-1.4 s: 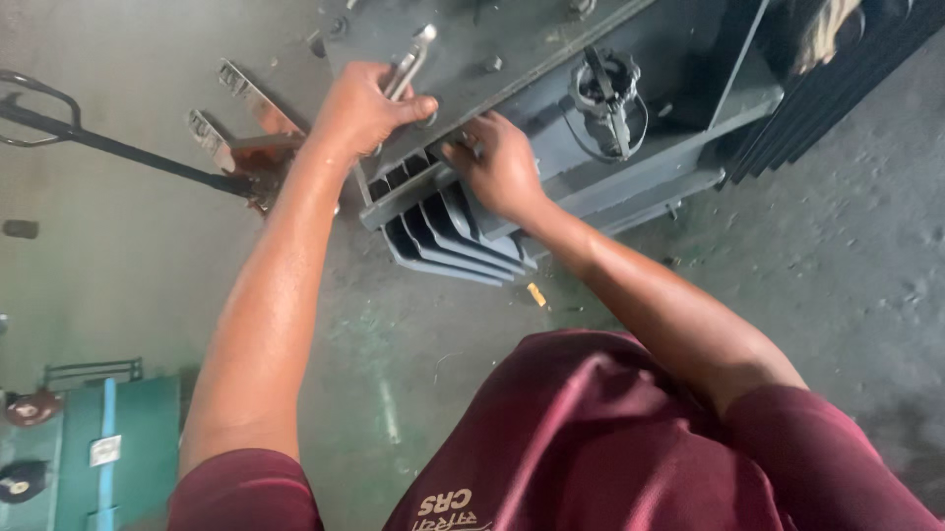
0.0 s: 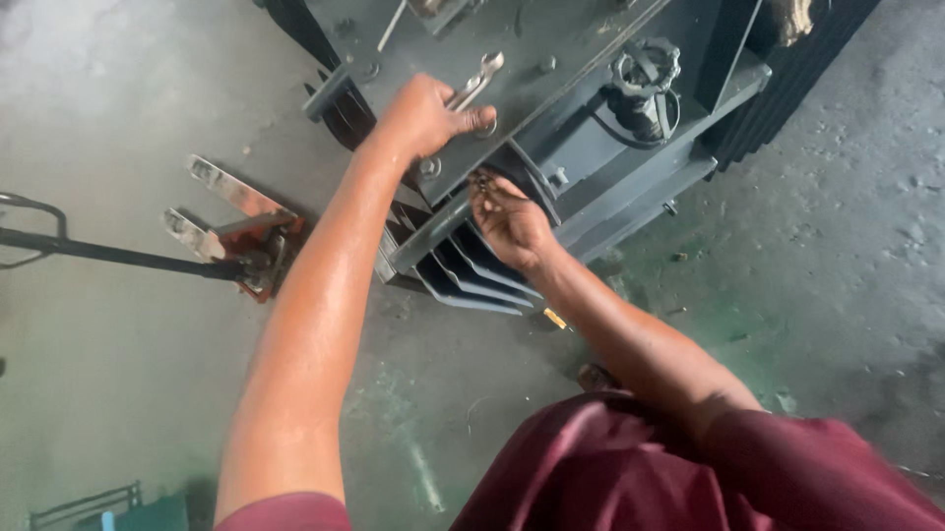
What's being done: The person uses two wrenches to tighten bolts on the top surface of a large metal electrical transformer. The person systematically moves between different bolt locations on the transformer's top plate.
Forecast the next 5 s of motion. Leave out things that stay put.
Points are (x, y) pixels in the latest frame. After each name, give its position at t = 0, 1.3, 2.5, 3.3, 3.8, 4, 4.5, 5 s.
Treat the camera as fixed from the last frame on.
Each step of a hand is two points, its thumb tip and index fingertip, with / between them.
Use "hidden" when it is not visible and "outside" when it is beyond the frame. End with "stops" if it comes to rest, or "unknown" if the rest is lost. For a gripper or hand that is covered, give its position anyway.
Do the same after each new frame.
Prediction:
steel double ring wrench: (461, 97) (462, 69) (469, 73) (470, 77) stops
left hand: (501, 121)/(444, 128) (490, 89)/(447, 102) (499, 96)/(451, 111) (500, 101)/(446, 115) (503, 107)/(453, 120) (506, 108)/(458, 120) (507, 109)/(460, 121) (508, 109)/(452, 121)
right hand: (493, 181)/(483, 168) (504, 100)/(491, 94) (511, 94)/(496, 100) (505, 105)/(497, 110) stops

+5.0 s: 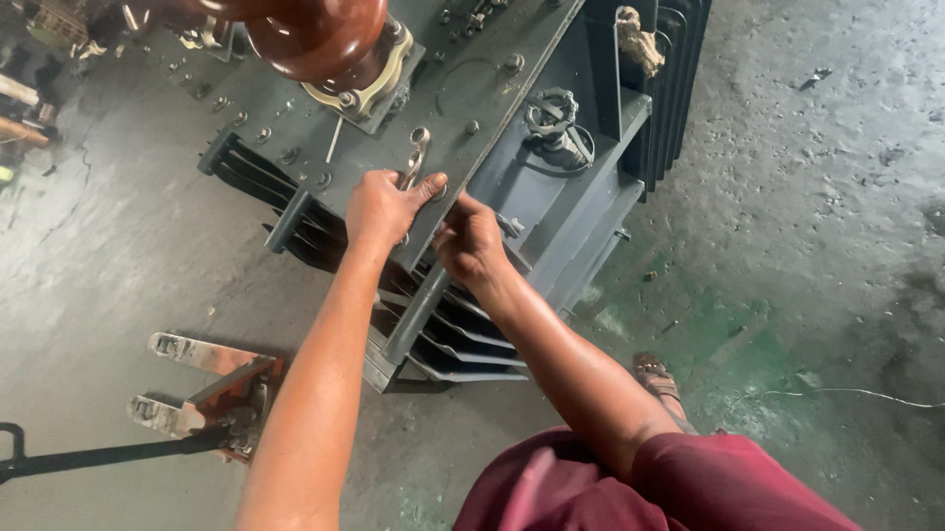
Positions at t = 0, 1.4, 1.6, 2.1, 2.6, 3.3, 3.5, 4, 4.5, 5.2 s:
steel double ring wrench: (411, 168) (408, 168) (412, 172) (537, 263) (543, 146) (505, 103) (510, 98) (511, 87) (514, 88) (510, 101)
steel open-end wrench: hidden hidden hidden (528, 307) (511, 262) (534, 251) (536, 245) (543, 227) (565, 207) (564, 206)
left hand: (449, 180)/(402, 208) (450, 181)/(404, 207) (451, 181)/(414, 207) (485, 254)/(524, 252) (483, 236)/(491, 217) (502, 217)/(510, 197) (502, 209)/(509, 191) (475, 175)/(505, 163) (492, 153)/(518, 152) (491, 150)/(521, 154)
right hand: (446, 184)/(438, 192) (455, 191)/(444, 200) (457, 235)/(451, 245) (564, 303)/(560, 303) (560, 143)/(544, 127) (498, 105)/(501, 95) (500, 124)/(506, 108) (503, 113)/(511, 91) (507, 107)/(508, 99) (491, 147)/(510, 130)

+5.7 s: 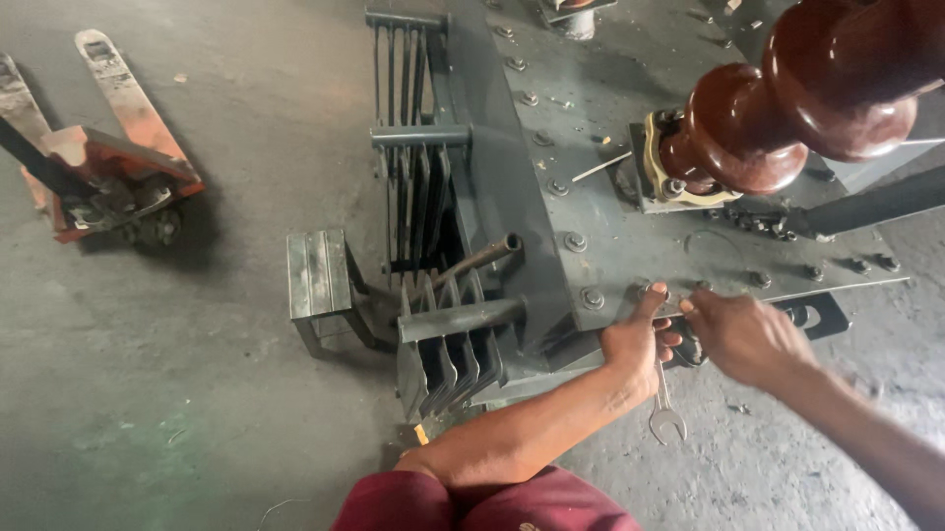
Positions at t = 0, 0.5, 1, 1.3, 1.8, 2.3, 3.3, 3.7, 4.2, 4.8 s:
steel double ring wrench: (716, 314) (730, 258) (714, 319) (726, 259) (703, 310) (695, 315) (709, 267) (688, 333) (633, 362) (708, 306)
steel open-end wrench: (660, 378) (662, 376) (666, 374) (660, 371) (657, 370) (653, 367) (653, 363) (644, 362) (640, 368) (635, 377)
left hand: (660, 289)/(664, 308) (661, 289)/(663, 305) (664, 286)/(669, 302) (660, 285)/(659, 305) (658, 283)/(657, 307) (660, 280)/(656, 300) (656, 278)/(652, 299) (654, 277)/(647, 306) (604, 276)/(637, 315) (628, 286)/(635, 305)
right hand: (685, 304)/(697, 307) (669, 275)/(672, 264) (687, 304)/(695, 316) (671, 282)/(673, 268) (687, 301)/(692, 295) (686, 307)/(701, 300) (692, 254)/(701, 265) (702, 359)/(707, 359) (634, 366)/(626, 373) (711, 307)/(744, 334)

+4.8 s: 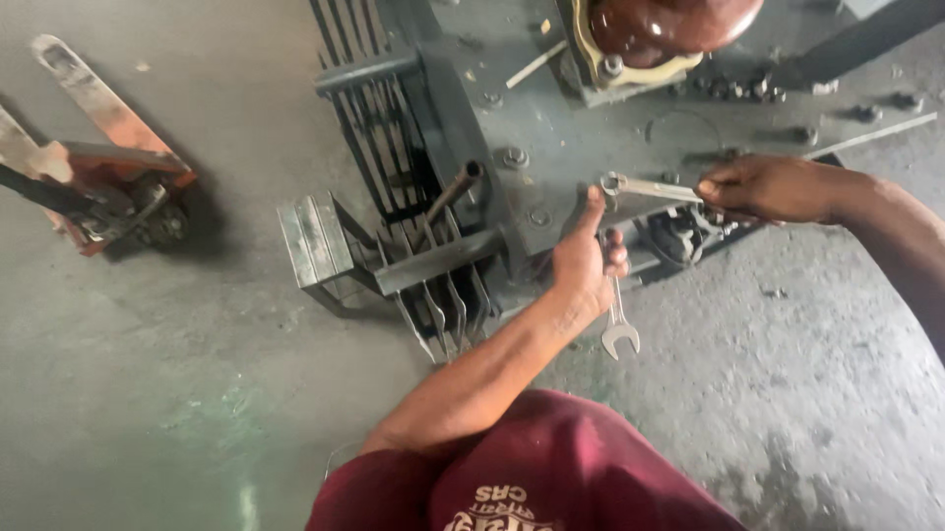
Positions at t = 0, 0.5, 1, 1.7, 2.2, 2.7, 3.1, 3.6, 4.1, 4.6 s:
steel double ring wrench: (691, 196) (677, 150) (690, 157) (657, 266) (643, 279) (688, 184) (693, 173) (682, 227) (695, 266) (600, 292)
steel open-end wrench: (614, 288) (612, 283) (611, 275) (614, 292) (599, 297) (597, 284) (597, 277) (609, 265) (606, 295) hidden
left hand: (594, 192)/(609, 211) (604, 187)/(610, 201) (601, 185)/(610, 196) (582, 203)/(608, 221) (565, 209)/(596, 226) (573, 196)/(596, 213) (573, 192)/(597, 209) (581, 185)/(602, 203) (578, 204)/(612, 231) (579, 214)/(621, 250)
right hand: (693, 197)/(734, 221) (668, 159)/(694, 160) (672, 168)/(683, 163) (664, 286)/(642, 289) (647, 295)/(623, 313) (688, 176)/(703, 177) (677, 175)/(686, 161) (698, 233)/(735, 236) (707, 270)/(670, 282) (577, 297)/(576, 310)

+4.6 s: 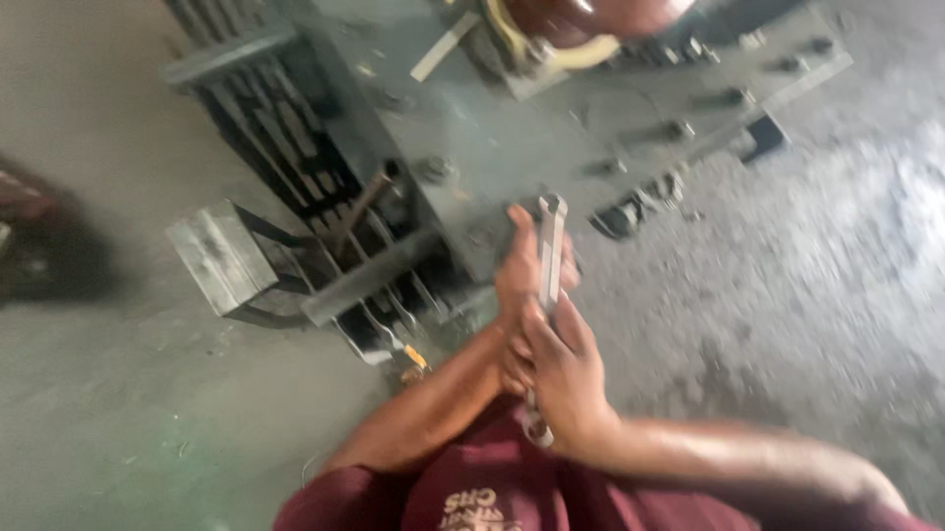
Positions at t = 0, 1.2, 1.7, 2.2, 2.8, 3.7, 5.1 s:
steel double ring wrench: (548, 302) (625, 140) (622, 159) (657, 202) (702, 256) (748, 294) (708, 63)
steel open-end wrench: hidden (546, 263) (549, 257) (558, 265) (491, 282) (443, 326) (661, 186)
left hand: (509, 205)/(559, 237) (504, 180)/(539, 191) (503, 163)/(546, 178) (512, 166)/(548, 182) (488, 244)/(500, 225) (431, 296)/(433, 278) (653, 149)/(661, 137)
right hand: (525, 312)/(525, 326) (616, 150)/(620, 125) (609, 159)/(630, 146) unknown

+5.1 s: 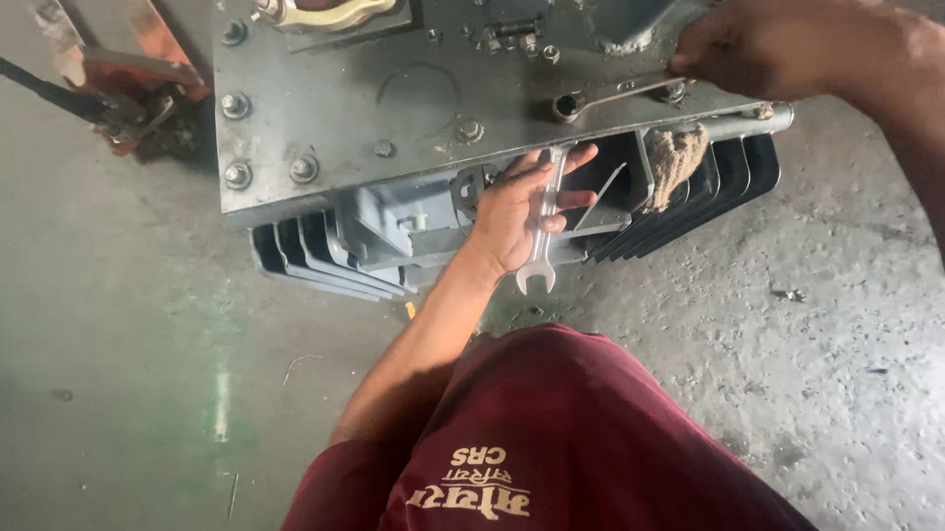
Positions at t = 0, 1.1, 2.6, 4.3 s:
steel double ring wrench: (664, 80) (639, 160) (624, 158) hidden
steel open-end wrench: (548, 211) (576, 216) (582, 210) (584, 207)
left hand: (547, 164)/(563, 154) (541, 130)/(575, 137) (568, 157)/(575, 137) (572, 95)/(582, 114)
right hand: (687, 70)/(690, 73) (645, 170)/(635, 191) (634, 162)/(627, 187) (678, 172)/(709, 152)

